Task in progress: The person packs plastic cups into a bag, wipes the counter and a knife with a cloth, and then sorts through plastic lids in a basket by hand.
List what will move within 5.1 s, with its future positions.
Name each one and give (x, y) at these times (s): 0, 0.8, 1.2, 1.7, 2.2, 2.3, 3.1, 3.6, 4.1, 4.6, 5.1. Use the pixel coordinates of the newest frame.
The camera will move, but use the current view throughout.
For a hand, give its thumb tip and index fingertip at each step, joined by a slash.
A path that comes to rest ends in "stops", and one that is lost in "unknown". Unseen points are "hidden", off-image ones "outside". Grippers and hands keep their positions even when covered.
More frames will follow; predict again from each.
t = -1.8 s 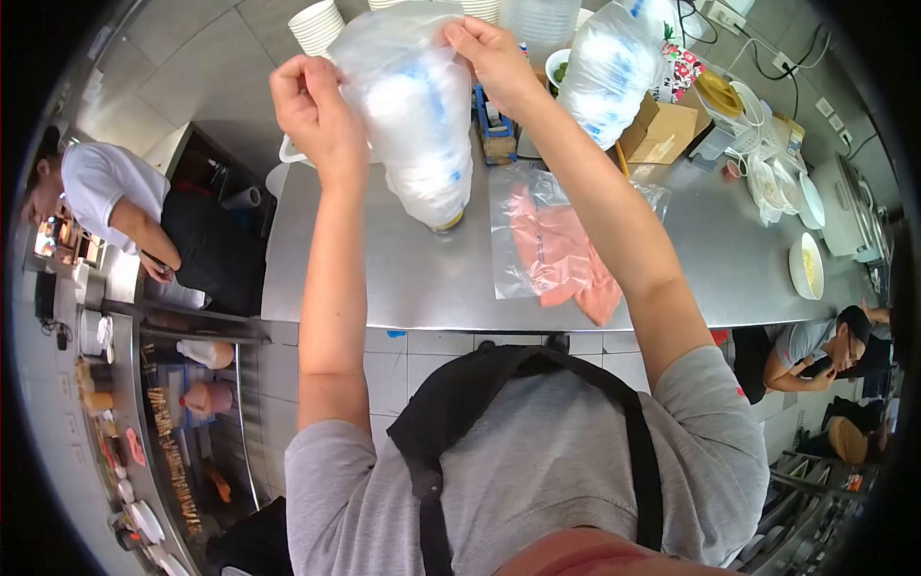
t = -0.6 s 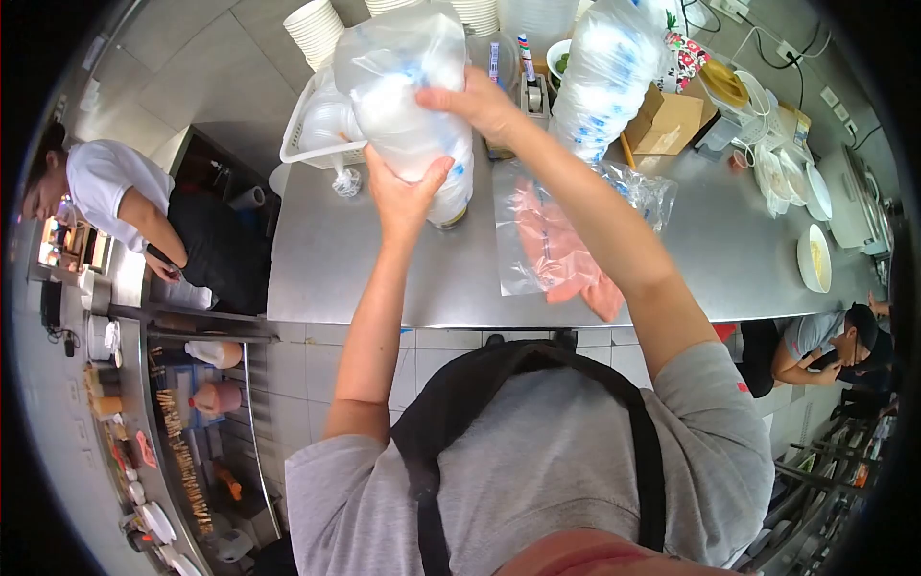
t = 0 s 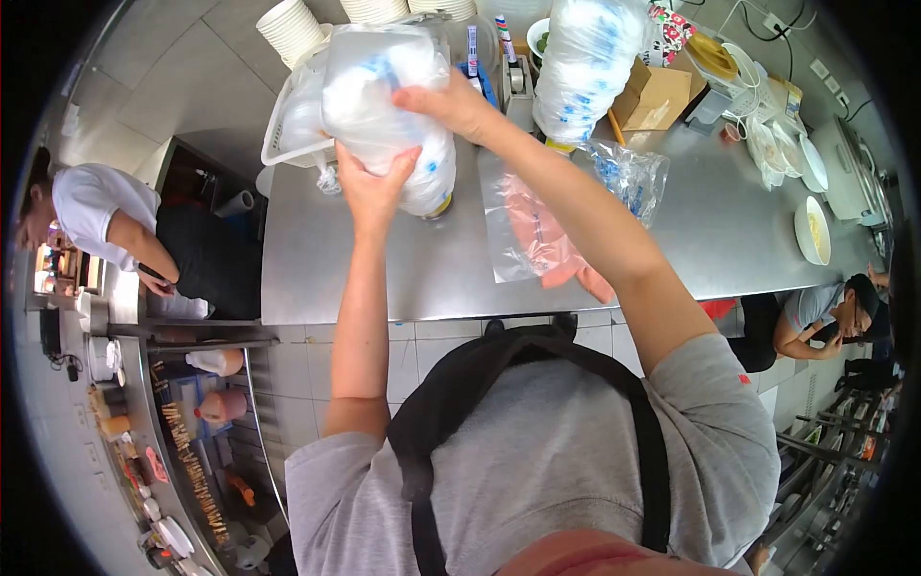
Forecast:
stack of plastic bags over a yellow-labelled bottle: (394, 127) (398, 119) (399, 96) (399, 96) (399, 96) (399, 96) (399, 96) (399, 96) (399, 96) (399, 96) (399, 105)
clear plastic bag: (381, 79) (376, 80) (396, 57) (396, 57) (396, 57) (396, 57) (396, 57) (396, 57) hidden hidden hidden
clear plastic bag: (527, 223) (527, 223) (538, 203) (537, 158) (580, 155) (601, 168) (599, 237) (539, 211) (407, 88) (385, 71) (384, 66)
left hand: (420, 142)/(369, 113) (407, 135)/(353, 109) (560, 273)/(566, 220) (512, 148)/(527, 159) (568, 136)/(582, 102) (572, 159)/(600, 129) (560, 211)/(545, 198) (432, 149)/(441, 161) (343, 62)/(352, 70) (360, 125)/(362, 111) (413, 119)/(385, 90)
right hand: (388, 101)/(389, 67) (536, 223)/(541, 211) (579, 240)/(591, 241) (606, 212)/(616, 190) (588, 145)/(615, 138) (579, 157)/(611, 143) (577, 201)/(571, 172) (561, 58)/(543, 80) (416, 30)/(407, 33) (449, 86)/(439, 74) (406, 113)/(405, 92)

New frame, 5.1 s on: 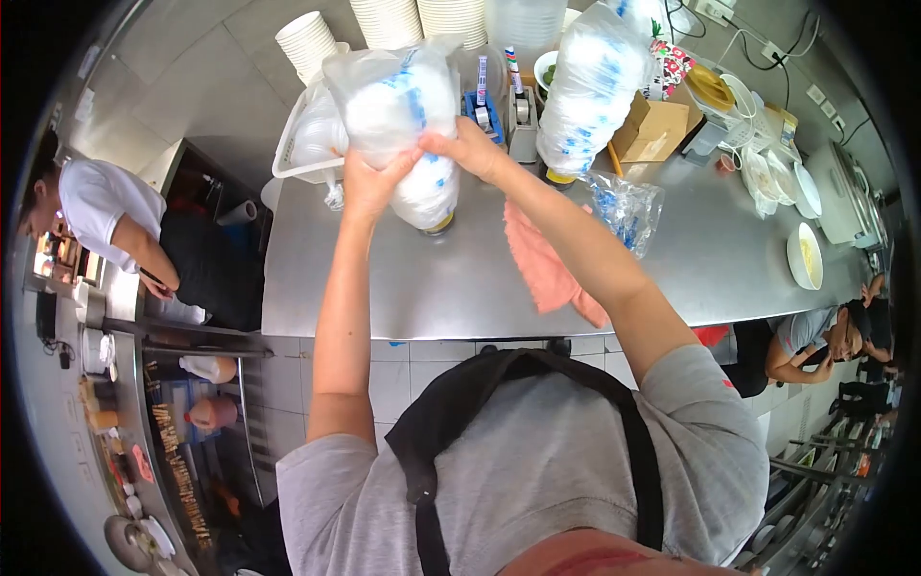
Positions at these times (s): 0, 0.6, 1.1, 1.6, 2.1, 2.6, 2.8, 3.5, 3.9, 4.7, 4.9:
stack of plastic bags over a yellow-labelled bottle: (409, 132) (408, 146) (390, 140) (392, 125) (392, 125) (392, 125) (392, 125) (392, 125) (404, 133) (501, 116) (497, 128)
stack of plastic bags over a yellow-labelled bottle: (593, 89) (593, 89) (601, 107) (599, 103) (601, 93) (603, 99) (604, 91) (575, 114) (569, 118) (582, 115) (582, 115)
clear plastic bag: (396, 94) (389, 95) (371, 102) (383, 89) (383, 89) (383, 89) (383, 89) (383, 89) (395, 94) (507, 82) (483, 81)
left hand: (421, 148)/(396, 117) (423, 112)/(378, 88) (396, 141)/(358, 119) (605, 60)/(558, 2) (579, 89)/(560, 81) (577, 53)/(548, 31) (612, 62)/(583, 28) (497, 139)/(438, 91) (424, 144)/(381, 111) (500, 158)/(457, 122) (513, 208)/(494, 176)
right hand: (414, 141)/(414, 119) (407, 156)/(410, 109) (617, 54)/(652, 12) (584, 71)/(602, 16) (625, 55)/(631, 23) (570, 74)/(570, 20) (609, 62)/(624, 25) (594, 86)/(585, 78) (592, 100)/(590, 91) (618, 220)/(627, 203) (622, 221)/(622, 219)

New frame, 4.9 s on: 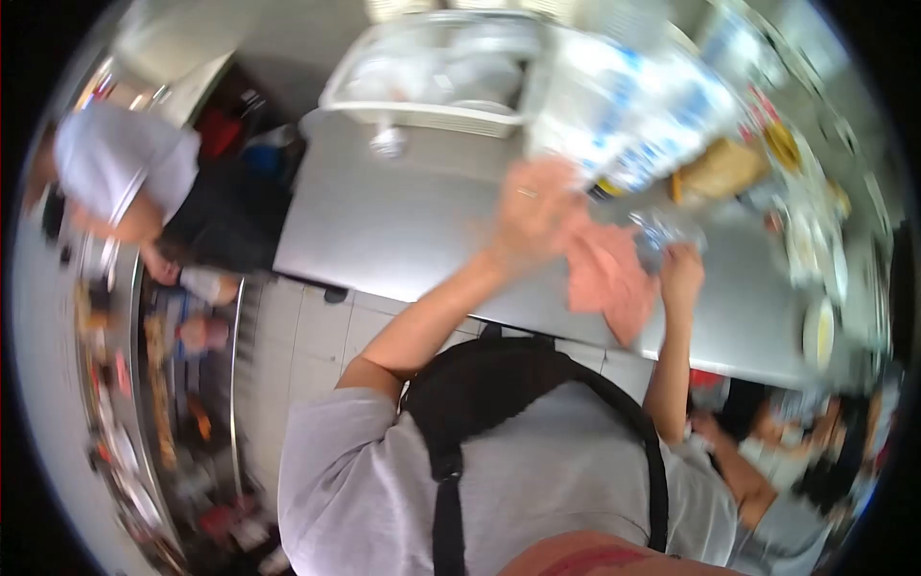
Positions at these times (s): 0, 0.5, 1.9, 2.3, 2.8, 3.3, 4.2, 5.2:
crumpled clear wrapper with blue print: (666, 235) (586, 279) (327, 553) (348, 565) (357, 535) hidden hidden hidden
blue swing bin lid: hidden outside outside outside (363, 572) (350, 575) stops
left hand: (579, 207)/(572, 170) (561, 261)/(564, 231) (329, 561)/(324, 564) (342, 574)/(339, 574) (360, 542)/(363, 541) (265, 544)/(268, 544) (260, 544)/(250, 537) (271, 463)/(264, 444)
right hand: (669, 248)/(669, 246) (574, 259)/(573, 248) (284, 447)/(275, 447) (246, 443)/(242, 437) (244, 485)/(240, 477) (242, 492)/(240, 484) (268, 470)/(269, 464) (394, 422)/(400, 421)

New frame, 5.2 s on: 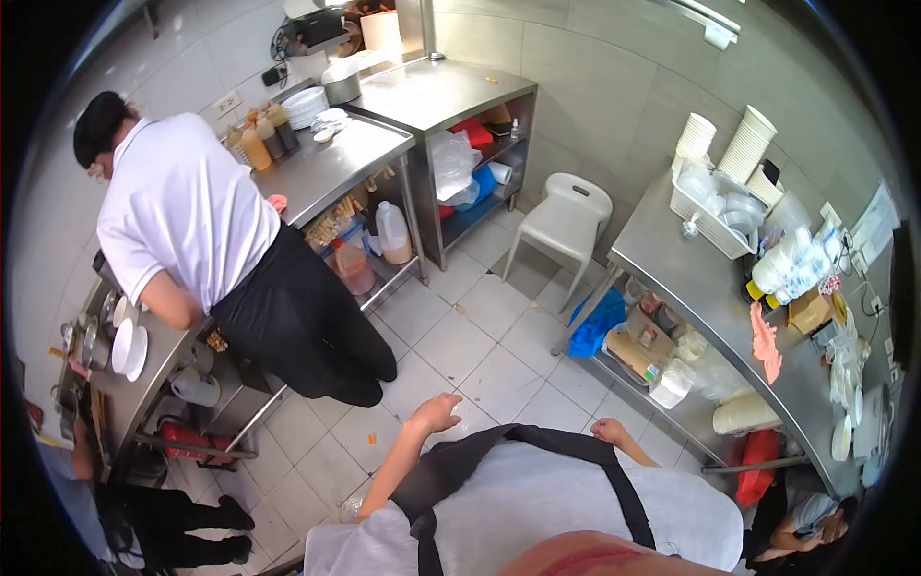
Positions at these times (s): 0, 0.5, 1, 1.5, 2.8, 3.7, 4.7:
left hand: (456, 415)/(459, 391) (412, 427)/(409, 426) (427, 347)/(425, 347) (464, 337)/(470, 334) (443, 466)/(439, 467) (236, 436)/(236, 430) (109, 327)/(108, 330)
right hand: (590, 427)/(592, 429) (580, 441)/(580, 441) (578, 382)/(577, 383) (600, 426)/(599, 435) (661, 273)/(671, 255) (370, 361)/(371, 360) (204, 297)/(198, 296)

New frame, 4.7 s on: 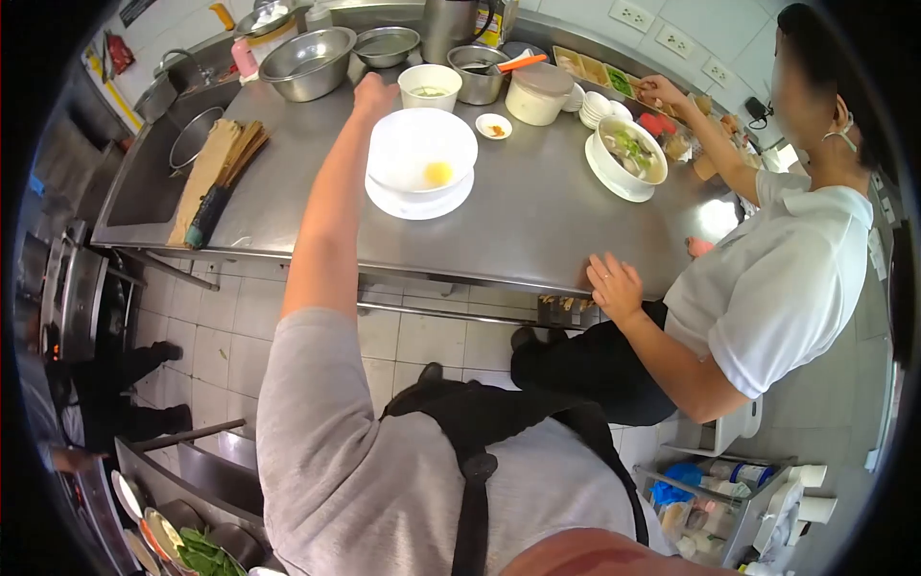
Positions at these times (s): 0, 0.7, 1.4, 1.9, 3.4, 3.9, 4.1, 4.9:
left hand: (393, 81)/(380, 79) (401, 75)/(401, 79) (376, 152)/(376, 163) (354, 131)/(356, 138) (592, 467)/(596, 463) (631, 496)/(635, 490) (650, 519)/(655, 513) (731, 547)/(731, 547)
right hand: (615, 265)/(608, 253) (592, 313)/(594, 295) (514, 354)/(518, 353) (503, 407)/(510, 405) (522, 489)/(516, 492) (533, 513)/(530, 514) (573, 529)/(569, 530) outside

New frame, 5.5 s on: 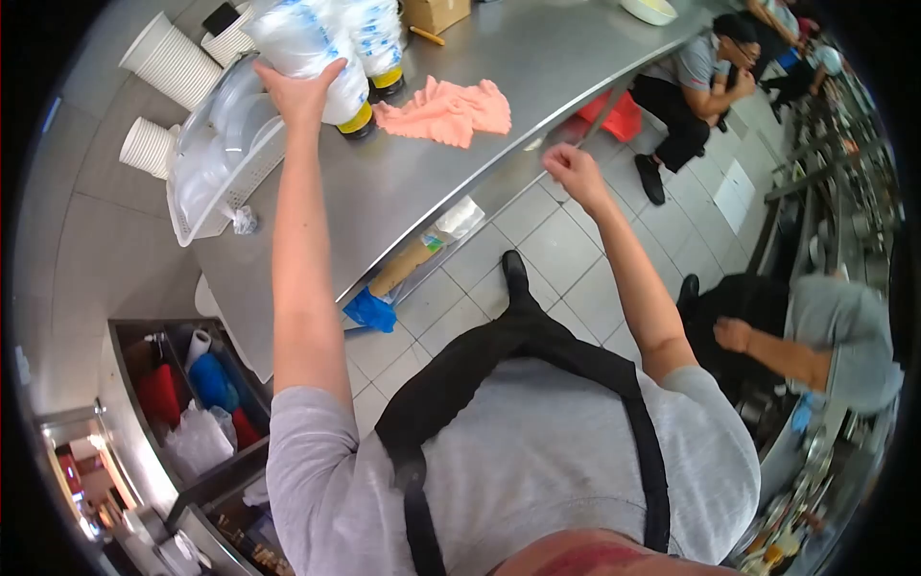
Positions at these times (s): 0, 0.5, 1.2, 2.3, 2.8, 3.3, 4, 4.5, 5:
stack of plastic bags over a yellow-labelled bottle: (314, 60) (258, 100) (259, 111) stops
stack of plastic bags over a yellow-labelled bottle: (374, 36) (374, 36) (366, 8) outside outside outside outside outside outside
clear plastic bag: (295, 32) (233, 85) (230, 74) stops
cardboard box holding a floral notebook: (436, 13) (436, 13) (436, 13) outside outside (483, 10) (478, 5) (485, 13) (485, 2)
left hand: (344, 60)/(257, 59) (294, 105)/(246, 104) outside outside outside outside outside outside outside
right hand: (543, 160)/(546, 157) (413, 47)/(418, 16) (370, 2)/outside outside outside outside outside outside outside

